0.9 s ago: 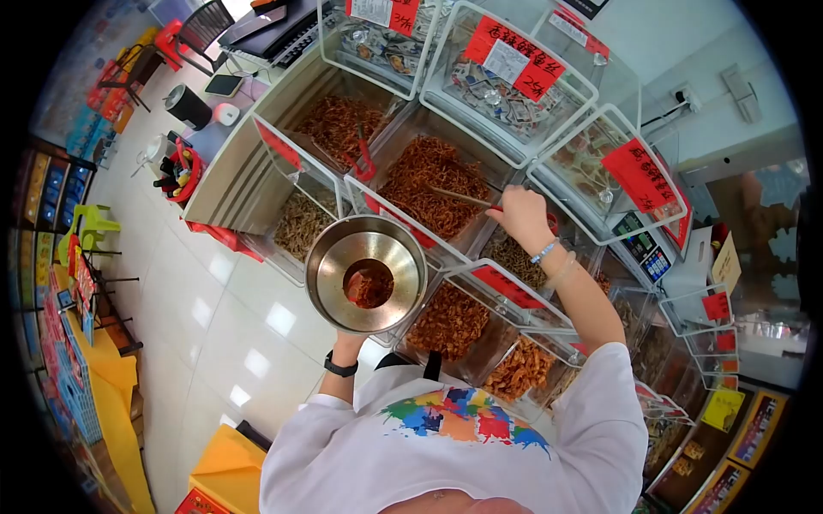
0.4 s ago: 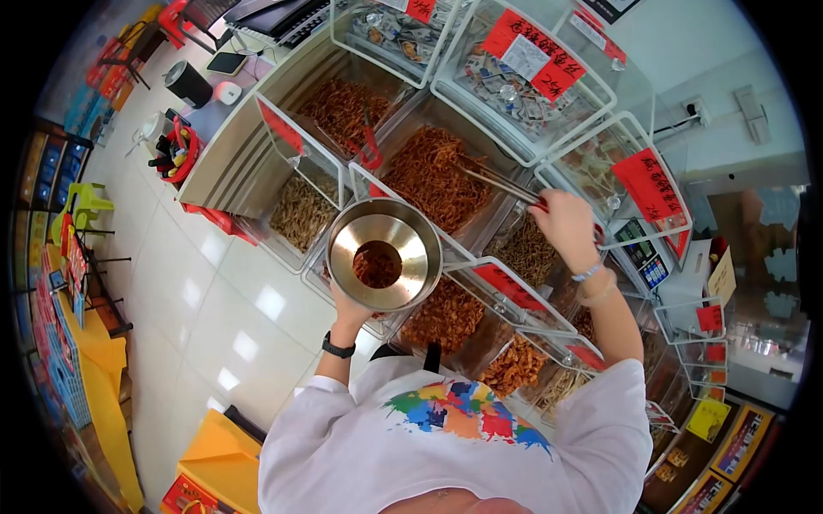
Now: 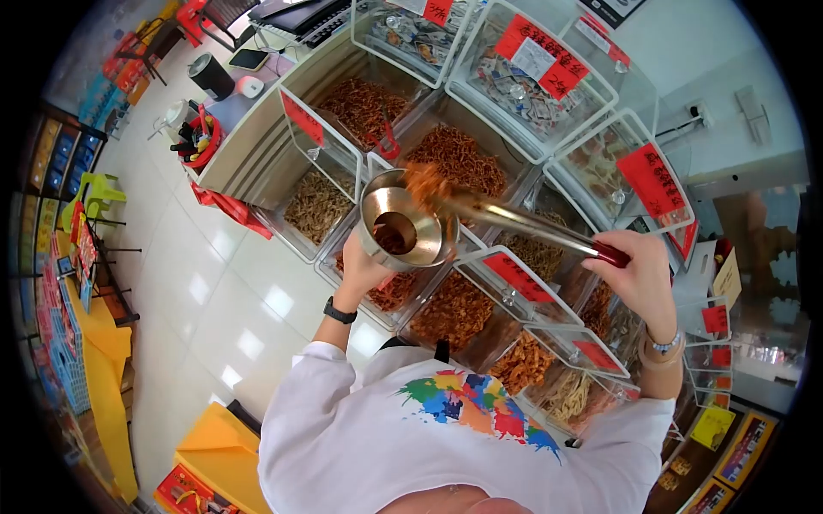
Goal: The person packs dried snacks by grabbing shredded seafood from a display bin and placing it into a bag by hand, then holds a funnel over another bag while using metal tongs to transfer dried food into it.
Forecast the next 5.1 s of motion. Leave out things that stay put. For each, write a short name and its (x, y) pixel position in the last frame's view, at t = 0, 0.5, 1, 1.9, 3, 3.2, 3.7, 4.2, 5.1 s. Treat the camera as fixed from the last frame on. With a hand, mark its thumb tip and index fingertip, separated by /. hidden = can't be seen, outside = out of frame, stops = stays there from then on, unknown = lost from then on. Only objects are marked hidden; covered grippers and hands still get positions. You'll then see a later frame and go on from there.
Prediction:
stainless steel funnel: (406, 221) (413, 249) (459, 257) (748, 210) (737, 198) (757, 228) (573, 215) (480, 260) (721, 272)
metal tongs with red handle: (530, 224) (517, 237) (639, 295) (667, 420) (680, 404) (681, 404) (595, 259) (561, 243) (505, 219)
red and clear snack bag: hidden hidden hidden (715, 244) (706, 228) (731, 260) (581, 340) (557, 323) (525, 301)
left hand: (410, 258)/(391, 219) (428, 281)/(412, 237) (454, 301)/(443, 241) (738, 240)/(742, 209) (727, 230)/(730, 188) (748, 259)/(755, 219) (594, 320)/(597, 282) (497, 314)/(466, 269) (530, 318)/(518, 279)
right hand: (591, 260)/(602, 239) (475, 272)/(477, 268) (680, 364)/(702, 327) (651, 440)/(648, 437) (665, 423)/(664, 413) (666, 422)/(665, 414) (608, 294)/(610, 283) (582, 255)/(547, 231) (716, 309)/(715, 293)

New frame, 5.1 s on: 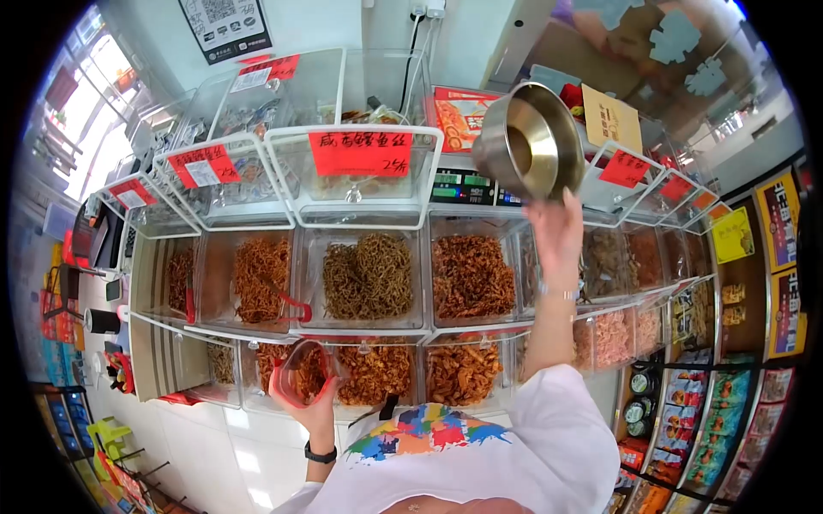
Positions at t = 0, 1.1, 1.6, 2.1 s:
stainless steel funnel: (530, 144) (513, 120) (513, 120) hidden
red and clear snack bag: (306, 373) (308, 419) outside outside
left hand: (331, 379)/(277, 365) (332, 429)/(281, 406) outside outside
right hand: (566, 191)/(550, 172) (526, 503)/(548, 494) (587, 484)/(571, 467) outside

